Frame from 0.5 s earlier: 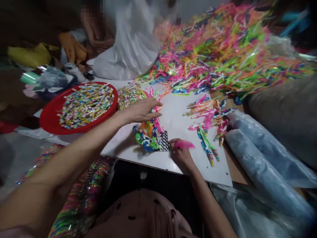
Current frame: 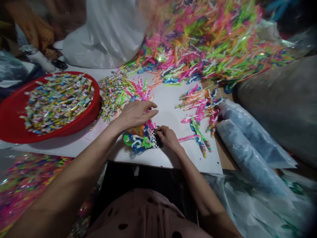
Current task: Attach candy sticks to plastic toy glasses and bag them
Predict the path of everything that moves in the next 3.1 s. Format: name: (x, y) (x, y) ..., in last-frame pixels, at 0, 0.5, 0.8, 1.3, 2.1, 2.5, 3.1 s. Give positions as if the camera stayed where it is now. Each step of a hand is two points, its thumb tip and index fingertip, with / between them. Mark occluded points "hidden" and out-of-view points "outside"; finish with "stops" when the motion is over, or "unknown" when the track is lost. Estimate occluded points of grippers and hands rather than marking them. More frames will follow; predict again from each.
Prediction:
pink toy glasses with candy stick: (184, 139) (190, 138) (180, 141) (184, 140) (191, 140) (206, 134) (183, 123)
left hand: (157, 111)/(156, 108) (182, 155)/(195, 138) (176, 152)/(175, 144) (178, 149)/(176, 146) (182, 156)/(178, 157) (182, 152)/(186, 146) (157, 115)/(152, 115)
right hand: (159, 133)/(157, 133) (179, 147)/(178, 146) (190, 141)/(186, 139) (182, 138)/(183, 140) (182, 143)/(182, 144) (184, 147)/(183, 147) (161, 133)/(161, 134)

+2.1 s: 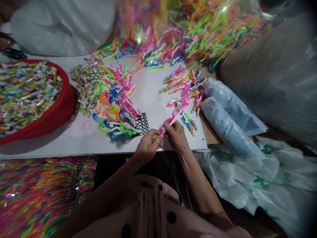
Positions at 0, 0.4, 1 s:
pink toy glasses with candy stick: (172, 118) (185, 110) (165, 104)
left hand: (164, 135)/(162, 137) (165, 131)/(169, 125) (131, 95)/(130, 98)
right hand: (164, 123)/(165, 124) (166, 126)/(167, 127) (144, 117)/(145, 119)

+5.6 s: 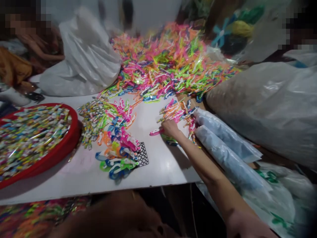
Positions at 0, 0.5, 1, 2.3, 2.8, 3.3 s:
pink toy glasses with candy stick: (158, 132) (145, 129) (157, 148) hidden hidden hidden
green toy glasses with candy stick: hidden (165, 146) (165, 146) (144, 154) (153, 146) hidden
right hand: (163, 128)/(162, 127) (161, 128)/(160, 129) (144, 156)/(142, 154) (141, 158)/(139, 157) (143, 154)/(141, 156) (149, 140)/(147, 140)

